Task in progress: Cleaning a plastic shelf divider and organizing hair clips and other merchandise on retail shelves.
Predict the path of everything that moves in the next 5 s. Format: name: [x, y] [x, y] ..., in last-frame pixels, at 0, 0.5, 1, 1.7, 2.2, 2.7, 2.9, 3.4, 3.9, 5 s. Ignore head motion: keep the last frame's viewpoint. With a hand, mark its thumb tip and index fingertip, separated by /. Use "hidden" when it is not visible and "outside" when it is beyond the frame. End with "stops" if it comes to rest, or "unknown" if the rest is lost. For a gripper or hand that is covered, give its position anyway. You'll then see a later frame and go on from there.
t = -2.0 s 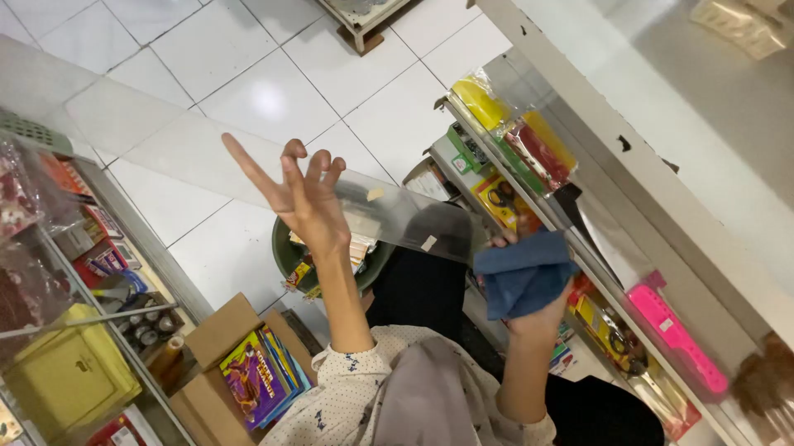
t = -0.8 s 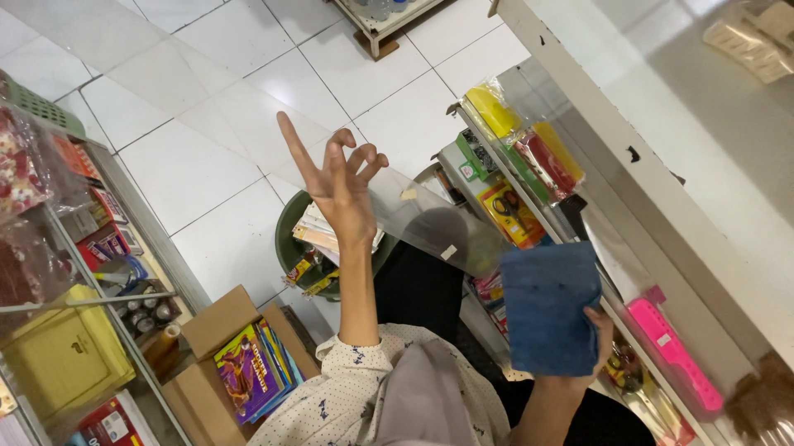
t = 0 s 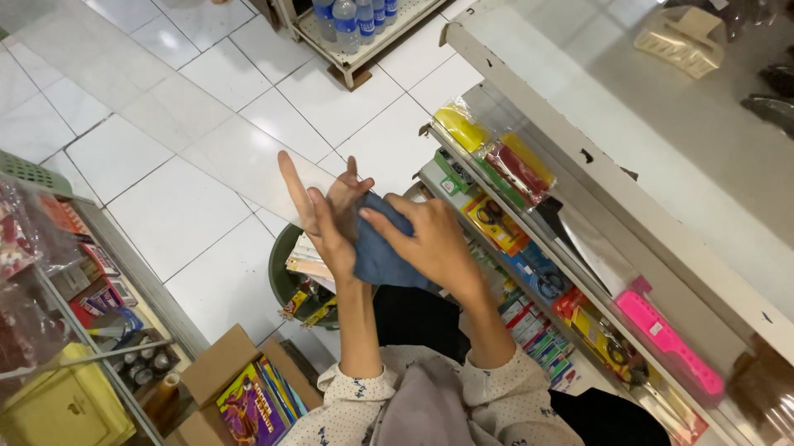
clear plastic shelf divider: [242, 155] [233, 150] [258, 144] [274, 213] [296, 203] [299, 202] [298, 205] [297, 201] [269, 201] [265, 184]
blue cleaning cloth: [386, 245] [392, 263] [451, 298] [504, 317] [488, 264] [468, 272] [470, 274] [488, 277] [529, 263] [464, 266]
left hand: [315, 187]/[282, 160] [295, 184]/[276, 153] [301, 167]/[284, 136] [265, 200]/[231, 180] [303, 195]/[267, 173] [306, 194]/[267, 171] [308, 195]/[270, 171] [299, 189]/[259, 164] [271, 186]/[227, 164] [295, 190]/[263, 157]
right hand: [368, 217]/[387, 217] [370, 240]/[396, 238] [441, 278]/[463, 279] [545, 304]/[517, 285] [511, 250]/[504, 242] [491, 258]/[473, 268] [501, 257]/[483, 257] [523, 266]/[498, 265] [565, 268]/[546, 248] [473, 237]/[473, 244]

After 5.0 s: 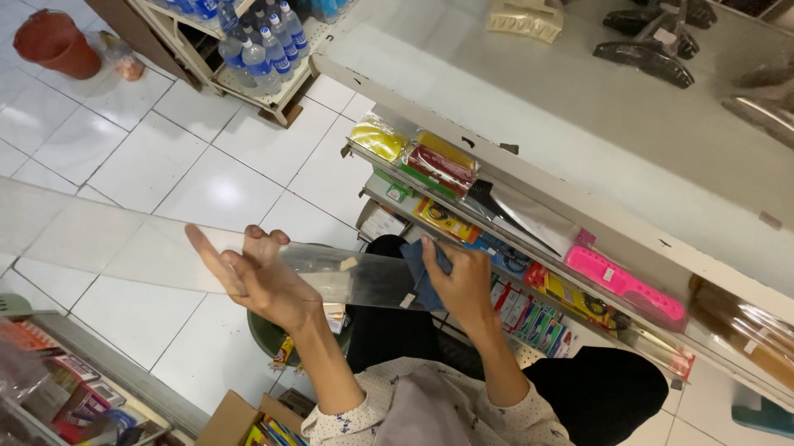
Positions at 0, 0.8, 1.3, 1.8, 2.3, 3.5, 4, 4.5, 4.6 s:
clear plastic shelf divider: [198, 256] [242, 224] [243, 262] [255, 257] [249, 262] [240, 271] [211, 267] [120, 254] [111, 237]
blue cleaning cloth: [426, 271] [484, 296] [559, 339] [564, 327] [619, 283] [540, 239] [524, 252] [527, 258] [523, 260]
left hand: [226, 255]/[193, 229] [258, 225]/[220, 198] [212, 247]/[165, 222] [221, 238]/[186, 215] [222, 241]/[190, 221] [207, 251]/[163, 235] [204, 250]/[160, 227] [207, 257]/[172, 220] [221, 260]/[190, 220]
right hand: [425, 242]/[430, 247] [491, 260]/[490, 273] [580, 332]/[575, 322] [576, 345]/[588, 329] [643, 276]/[700, 233] [553, 244]/[577, 218] [535, 253]/[546, 238] [540, 249]/[550, 223] [535, 254]/[542, 229]

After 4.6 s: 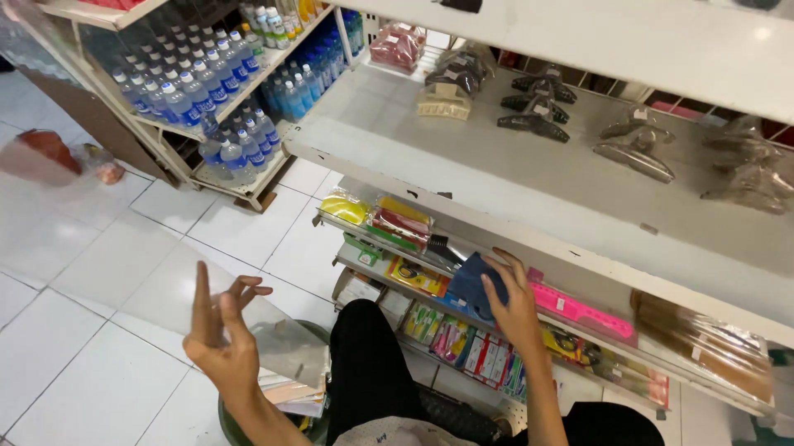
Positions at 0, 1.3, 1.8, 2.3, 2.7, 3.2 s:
clear plastic shelf divider: [143, 273] [566, 168] [571, 345] [502, 337] [517, 246] [532, 216]
blue cleaning cloth: [475, 285] [491, 296] stops
left hand: [227, 289]/[202, 260] [376, 359]/[388, 341] [388, 381]/[418, 349] [397, 333]/[397, 319] [432, 217]/[426, 210] [431, 179]/[422, 174]
right hand: [483, 278]/[486, 257] [486, 246]/[506, 209] outside outside outside outside

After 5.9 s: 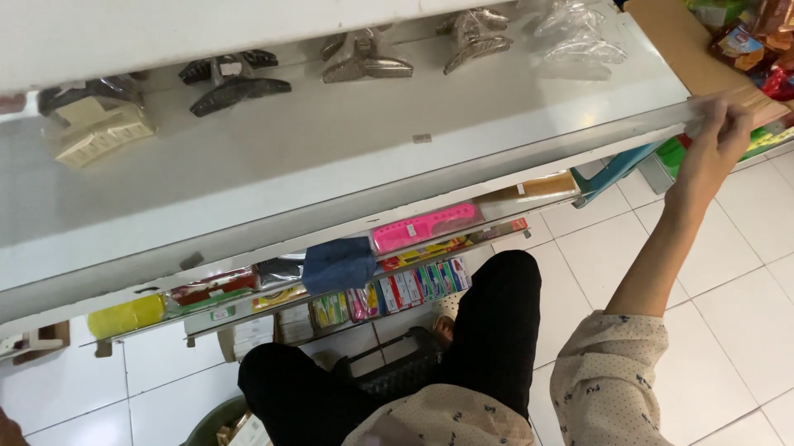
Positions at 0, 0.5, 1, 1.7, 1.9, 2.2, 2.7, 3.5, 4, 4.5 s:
clear plastic shelf divider: [347, 213] [351, 210] [337, 212] [249, 250] [231, 237] stops
blue cleaning cloth: [339, 264] [339, 264] [339, 264] [339, 264] [339, 264] [339, 264] [318, 270] [389, 280] [385, 294] [299, 385]
right hand: [719, 106]/[707, 108] [719, 76]/[714, 83] [669, 107]/[712, 85] [535, 167]/[540, 132] [508, 219]/[532, 193] [337, 290]/[338, 262] [326, 277]/[312, 261] [421, 272]/[403, 255] [383, 261]/[364, 278] [244, 373]/[237, 380]

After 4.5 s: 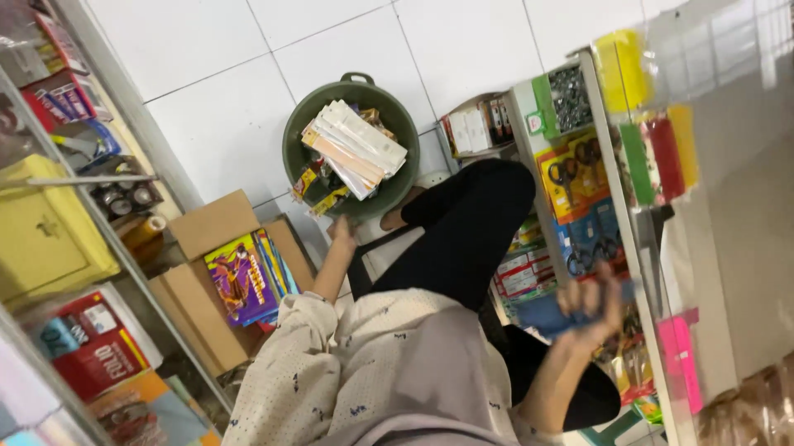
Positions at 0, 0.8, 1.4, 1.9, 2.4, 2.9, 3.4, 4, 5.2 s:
blue cleaning cloth: [564, 310] [455, 198] [457, 205] [453, 193] [532, 239] [528, 415] outside outside [595, 424]
green plastic basin: [351, 150] [374, 163] [383, 164] [376, 168] [410, 147] [558, 285] [616, 394] [614, 398] outside
stack of packaged combs: [355, 147] [355, 147] [355, 147] [379, 161] [433, 143] [575, 288] [629, 393] [619, 398] [680, 442]
left hand: [345, 210]/[339, 214] [344, 221]/[326, 215] [341, 201]/[333, 200] [322, 209]/[309, 198] [293, 174]/[273, 158] [507, 195]/[517, 155] [599, 292]/[626, 276] [608, 301]/[634, 288] [553, 331]/[568, 330]
right hand: [617, 283]/[596, 267] [449, 178]/[464, 159] [445, 182]/[459, 163] [449, 182]/[454, 161] [532, 230]/[540, 218] [556, 398]/[560, 394] outside outside [628, 444]/[630, 414]

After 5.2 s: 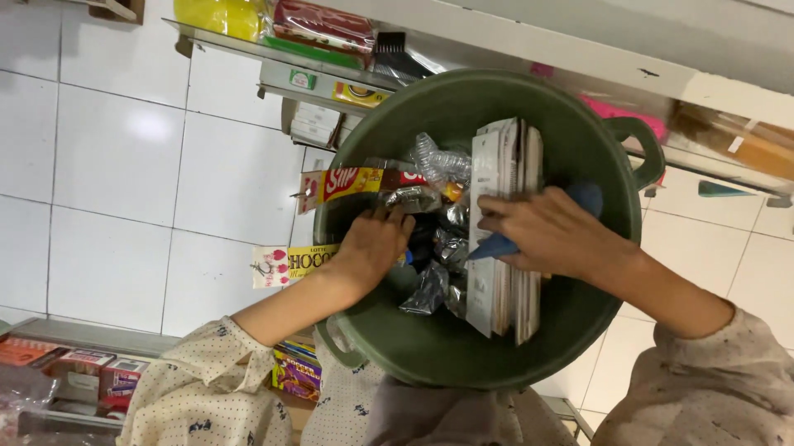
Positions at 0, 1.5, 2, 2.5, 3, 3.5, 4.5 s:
blue cleaning cloth: [533, 227] [522, 217] [572, 195] [453, 162] [473, 196] [523, 169] [538, 194]
stack of packaged combs: [504, 229] [519, 243] [483, 271] stops
brown hair clip in clear wrapper: [411, 198] [465, 199] [462, 168] [458, 197] [457, 157] [461, 172] [465, 172]
left hand: [392, 239]/[403, 218] [463, 173]/[455, 175] [456, 150]/[461, 137] [438, 155]/[468, 108] [426, 146]/[466, 107] [428, 148]/[470, 117] [429, 147]/[459, 135]
right hand: [509, 259]/[489, 229] [489, 246]/[480, 222] [599, 171]/[565, 151] [424, 207]/[465, 149] [436, 208]/[469, 195] [465, 207]/[532, 148] [500, 198]/[541, 178]

